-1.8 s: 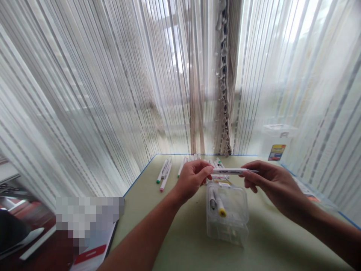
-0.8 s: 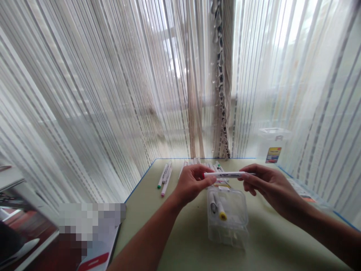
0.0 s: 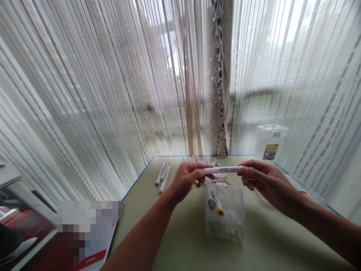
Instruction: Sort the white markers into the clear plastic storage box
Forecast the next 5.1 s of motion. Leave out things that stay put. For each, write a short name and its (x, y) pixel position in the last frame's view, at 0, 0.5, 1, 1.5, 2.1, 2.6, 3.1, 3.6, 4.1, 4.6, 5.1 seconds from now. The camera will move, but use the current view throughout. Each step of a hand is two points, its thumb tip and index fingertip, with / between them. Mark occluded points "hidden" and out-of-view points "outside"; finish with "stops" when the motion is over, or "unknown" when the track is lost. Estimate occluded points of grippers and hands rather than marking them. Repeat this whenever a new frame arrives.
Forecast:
left hand: (207, 171)/(215, 168) (212, 176)/(215, 169) (216, 173)/(212, 174) (216, 172)/(210, 175) (218, 177)/(211, 175) (210, 172)/(211, 174) (218, 180)/(212, 175) (216, 175)/(213, 173) (217, 177)/(211, 175) (212, 170)/(212, 172) (205, 169)/(212, 165)
right hand: (240, 169)/(239, 170) (240, 170)/(239, 171) (236, 175)/(235, 176) (235, 176)/(234, 178) (236, 177)/(236, 176) (236, 176)/(235, 175) (236, 176)/(234, 177) (236, 177)/(237, 179) (235, 179)/(236, 180) (236, 174)/(235, 176) (241, 171)/(240, 172)

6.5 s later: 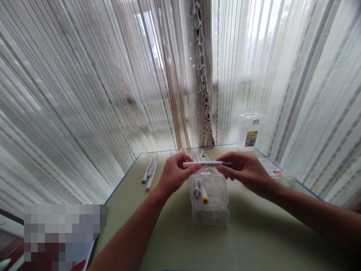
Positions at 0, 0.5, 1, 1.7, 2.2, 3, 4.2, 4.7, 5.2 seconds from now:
left hand: (202, 167)/(193, 166) (199, 162)/(196, 163) (201, 164)/(196, 163) (200, 161)/(194, 164) (189, 155)/(192, 158) (192, 159)/(193, 156) (205, 169)/(199, 166) (208, 168)/(195, 166) (201, 162)/(197, 162)
right hand: (217, 170)/(217, 164) (217, 167)/(219, 163) (217, 165)/(219, 164) (217, 165)/(216, 164) (219, 162)/(218, 159) (222, 159)/(221, 160) (215, 170)/(220, 168) (206, 166)/(215, 164) (213, 163)/(215, 160)

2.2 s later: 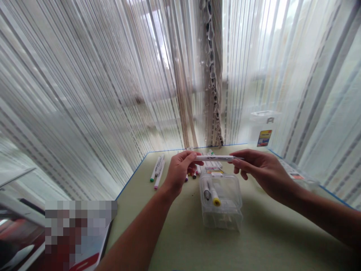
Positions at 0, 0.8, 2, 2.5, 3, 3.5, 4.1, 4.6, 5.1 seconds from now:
left hand: (198, 154)/(201, 157) (201, 158)/(202, 155) (215, 169)/(208, 165) (217, 167)/(203, 166) (210, 162)/(206, 161) (199, 156)/(203, 154) (198, 155)/(200, 153) (196, 152)/(197, 149) (196, 154)/(198, 149)
right hand: (231, 161)/(228, 158) (233, 159)/(231, 160) (225, 170)/(231, 168) (216, 166)/(225, 164) (224, 162)/(225, 159) (231, 158)/(230, 157) (233, 158)/(232, 154) (235, 157)/(230, 154) (237, 154)/(233, 152)

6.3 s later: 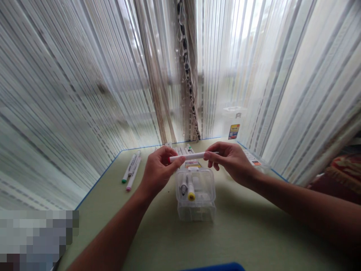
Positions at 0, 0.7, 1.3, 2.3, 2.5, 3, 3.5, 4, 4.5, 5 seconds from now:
left hand: (187, 160)/(178, 160) (189, 162)/(178, 163) (186, 159)/(178, 160) (177, 156)/(182, 153) (180, 157)/(181, 155) (183, 158)/(180, 159) (180, 157)/(182, 154) (176, 159)/(182, 155) (175, 159)/(182, 155) (184, 160)/(181, 160)
right hand: (203, 154)/(206, 157) (201, 163)/(203, 160) (202, 162)/(203, 158) (206, 151)/(206, 152) (205, 153)/(204, 154) (203, 155)/(203, 155) (206, 152)/(205, 153) (206, 150)/(207, 151) (207, 150)/(207, 152) (203, 157)/(202, 157)

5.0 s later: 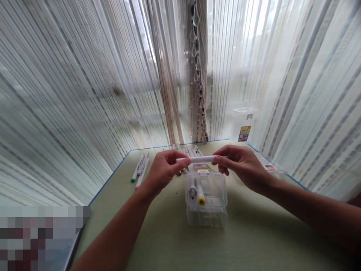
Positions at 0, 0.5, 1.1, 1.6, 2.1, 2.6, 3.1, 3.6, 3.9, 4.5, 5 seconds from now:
left hand: (193, 162)/(190, 161) (189, 159)/(191, 157) (182, 156)/(189, 152) (185, 154)/(187, 151) (190, 160)/(186, 155) (193, 162)/(186, 157) (193, 163)/(188, 159) (189, 158)/(188, 156) (189, 159)/(188, 155) (179, 158)/(188, 154) (183, 156)/(188, 154)
right hand: (213, 159)/(212, 159) (217, 153)/(217, 154) (217, 153)/(214, 149) (215, 158)/(211, 151) (214, 158)/(211, 154) (213, 161)/(212, 156) (214, 158)/(212, 157) (218, 155)/(212, 154) (216, 157)/(212, 155) (217, 155)/(214, 154) (217, 154)/(215, 157)

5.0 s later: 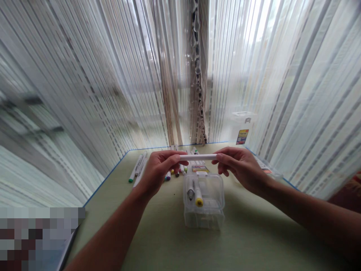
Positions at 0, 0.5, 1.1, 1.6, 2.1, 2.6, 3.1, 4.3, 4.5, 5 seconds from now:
left hand: (182, 157)/(187, 156) (191, 162)/(188, 158) (192, 162)/(189, 158) (192, 163)/(188, 161) (190, 162)/(188, 162) (186, 160)/(190, 159) (193, 165)/(189, 163) (188, 160)/(190, 160) (186, 160)/(190, 157) (182, 161)/(190, 157)

